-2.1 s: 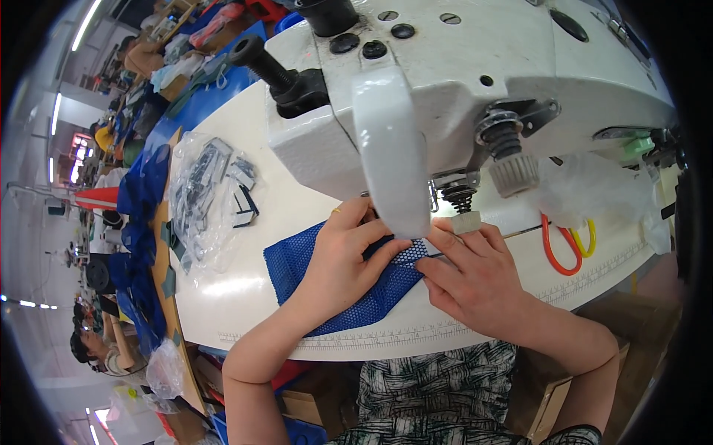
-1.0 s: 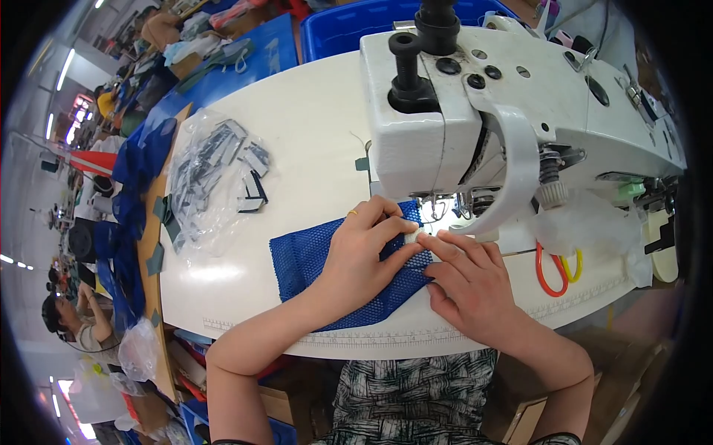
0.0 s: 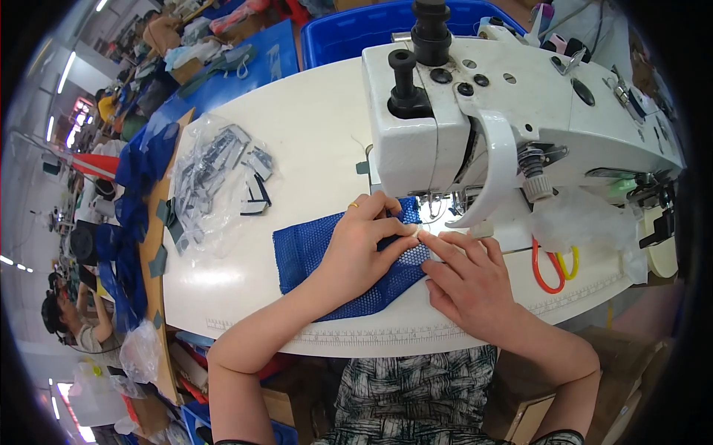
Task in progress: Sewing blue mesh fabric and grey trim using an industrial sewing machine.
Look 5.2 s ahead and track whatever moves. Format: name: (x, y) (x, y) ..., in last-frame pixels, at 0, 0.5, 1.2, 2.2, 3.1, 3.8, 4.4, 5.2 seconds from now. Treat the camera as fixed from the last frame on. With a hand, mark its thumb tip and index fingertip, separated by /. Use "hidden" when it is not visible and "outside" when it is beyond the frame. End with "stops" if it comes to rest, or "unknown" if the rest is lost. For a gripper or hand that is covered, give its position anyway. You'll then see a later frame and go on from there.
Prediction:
blue mesh fabric piece: (332, 258) (332, 252) (333, 246) (335, 238) stops
small white label: (413, 231) (415, 226) (415, 219) (423, 212) (418, 208) (417, 213) (417, 215) hidden
left hand: (411, 244)/(409, 231) (413, 239)/(407, 222) (414, 234)/(406, 214) (418, 225)/(410, 217) (415, 220)/(407, 212) (413, 224)/(407, 216) (412, 227)/(407, 213) (413, 221)/(408, 215)
right hand: (435, 284)/(432, 268) (432, 279)/(431, 261) (435, 276)/(433, 255) (443, 269)/(439, 242) (481, 197)/(483, 187) (435, 263)/(428, 243) (441, 254)/(429, 226) (440, 219)/(433, 204)

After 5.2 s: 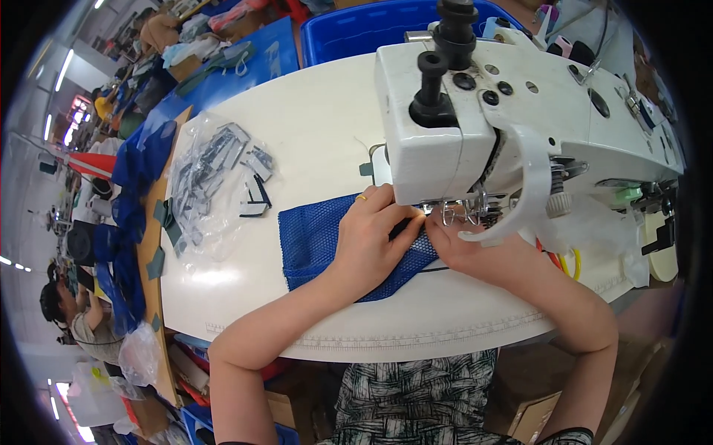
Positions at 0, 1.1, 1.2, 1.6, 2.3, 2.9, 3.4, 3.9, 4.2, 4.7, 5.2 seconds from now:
blue mesh fabric piece: (336, 241) (336, 244) (336, 243) (336, 244) (336, 236) (333, 231) (336, 238) (336, 232) (335, 230) (319, 232) (333, 240)
left hand: (416, 225)/(411, 219) (413, 233)/(415, 223) (414, 233)/(415, 224) (413, 237)/(414, 228) (411, 225)/(408, 217) (409, 215)/(408, 206) (414, 234)/(409, 226) (410, 221)/(407, 214) (409, 217)/(407, 210) (385, 204)/(381, 200) (337, 192)/(326, 182)
right hand: (443, 222)/(436, 207) (437, 271)/(428, 252) (437, 270)/(428, 251) (439, 270)/(428, 250) (458, 242)/(456, 219) (480, 203)/(480, 190) (484, 200)/(484, 188) (479, 206)/(485, 191) (479, 205)/(486, 189) (460, 223)/(472, 220) (455, 223)/(467, 227)

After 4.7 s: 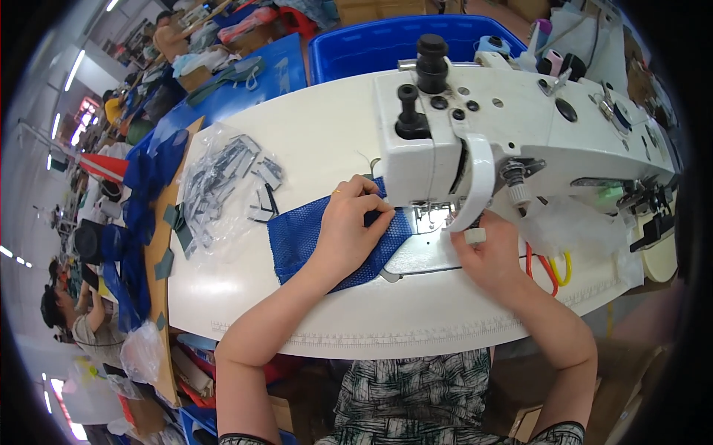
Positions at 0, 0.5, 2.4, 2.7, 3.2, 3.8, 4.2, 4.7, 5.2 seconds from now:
blue mesh fabric piece: (325, 237) (337, 246) (313, 268) (320, 271) (329, 274) (330, 286) (338, 319) (325, 325) (322, 322)
left hand: (386, 213)/(383, 209) (342, 201)/(332, 192) (260, 299)/(264, 303) (350, 288)/(344, 277) (375, 300)/(374, 281) (345, 257)/(332, 229) (315, 303)/(298, 258) (285, 319)/(274, 259) (245, 287)/(274, 269)
right hand: (455, 230)/(466, 227) (451, 230)/(462, 235) (453, 221)/(455, 213) (447, 242)/(449, 240) (432, 269)/(433, 263) (423, 271)/(423, 235) (382, 304)/(391, 280) (386, 294)/(366, 291) (397, 267)/(362, 270)

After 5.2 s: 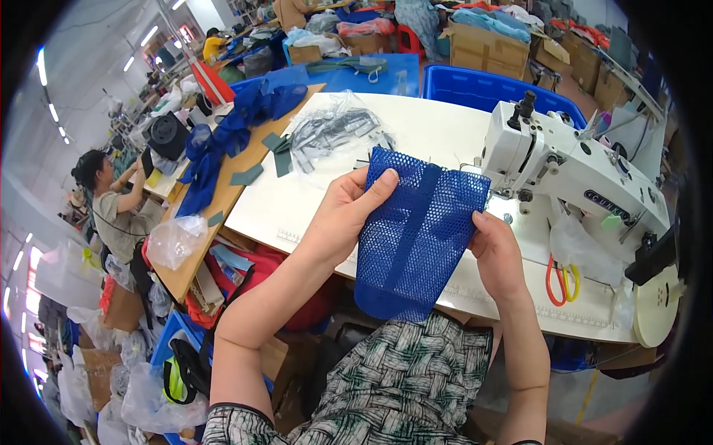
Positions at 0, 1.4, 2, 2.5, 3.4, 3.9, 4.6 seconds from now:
blue mesh fabric piece: (414, 231) (395, 275) (415, 294) (421, 317) (422, 317) (400, 208) (403, 218)
red and yellow handled scissors: (559, 273) (564, 269) (552, 299) (501, 312) (502, 321) (554, 281) (557, 274)
left hand: (388, 173)/(406, 176) (415, 246)/(412, 237) (447, 248)/(447, 254) (470, 290)/(471, 288) (474, 294)/(474, 293) (417, 190)/(431, 175) (394, 254)/(410, 206)
right hand: (475, 211)/(449, 211) (543, 272)/(552, 266) (541, 322)/(558, 296) (493, 340)/(513, 313) (489, 342)/(512, 326) (554, 296)/(564, 287) (474, 250)/(468, 217)

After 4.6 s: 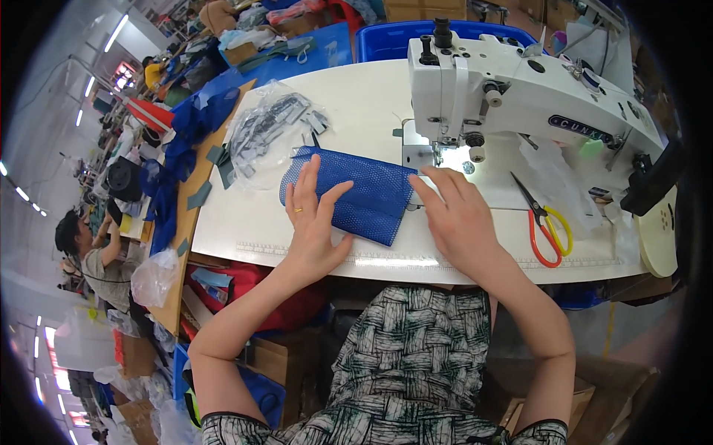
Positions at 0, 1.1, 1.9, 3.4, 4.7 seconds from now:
blue mesh fabric piece: (354, 195) (375, 203) (363, 200) (383, 171) (383, 171)
grey-green trim strip: (198, 196) (198, 196) (198, 196) (205, 192) (420, 190)
left hand: (352, 236)/(351, 184) (376, 246)/(381, 216) (413, 202)/(419, 186) (211, 197)/(204, 204) (393, 193)/(404, 173)
right hand: (437, 212)/(419, 179) (433, 206)/(427, 191) (434, 220)/(425, 203) (468, 203)/(458, 190) (453, 199)/(450, 176)

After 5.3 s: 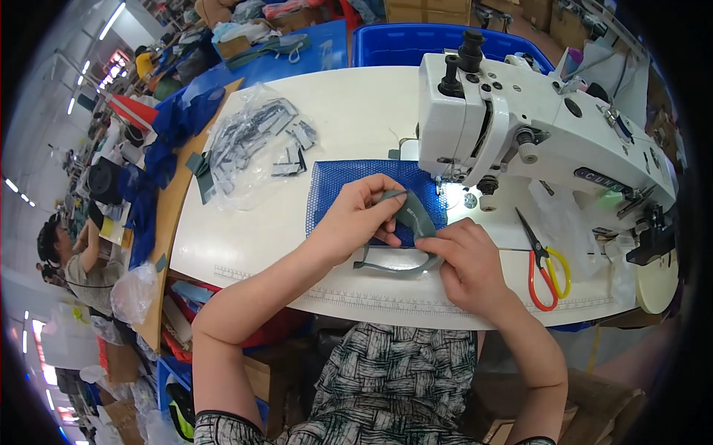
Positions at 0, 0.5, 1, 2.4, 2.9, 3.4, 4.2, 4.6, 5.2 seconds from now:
blue mesh fabric piece: (377, 200) (377, 200) (377, 200) (377, 200) (377, 200) (368, 203) (364, 207) (363, 211) (359, 213)
grey-green trim strip: (414, 222) (451, 285) (406, 278) (402, 225) (408, 232) (403, 227) (414, 240) (414, 238) (419, 236)
left hand: (405, 204)/(408, 205) (428, 276)/(454, 200) (427, 264)/(439, 246) (395, 202)/(397, 194) (415, 220)/(424, 214) (416, 215)/(423, 206) (425, 226)/(426, 217) (426, 221)/(426, 211) (430, 214)/(428, 204)
right hand: (450, 255)/(423, 238) (432, 280)/(438, 261) (436, 255)/(440, 233) (450, 249)/(441, 240) (431, 255)/(428, 236) (440, 248)/(447, 233) (432, 261)/(421, 235) (445, 265)/(440, 251) (441, 263)/(439, 245)

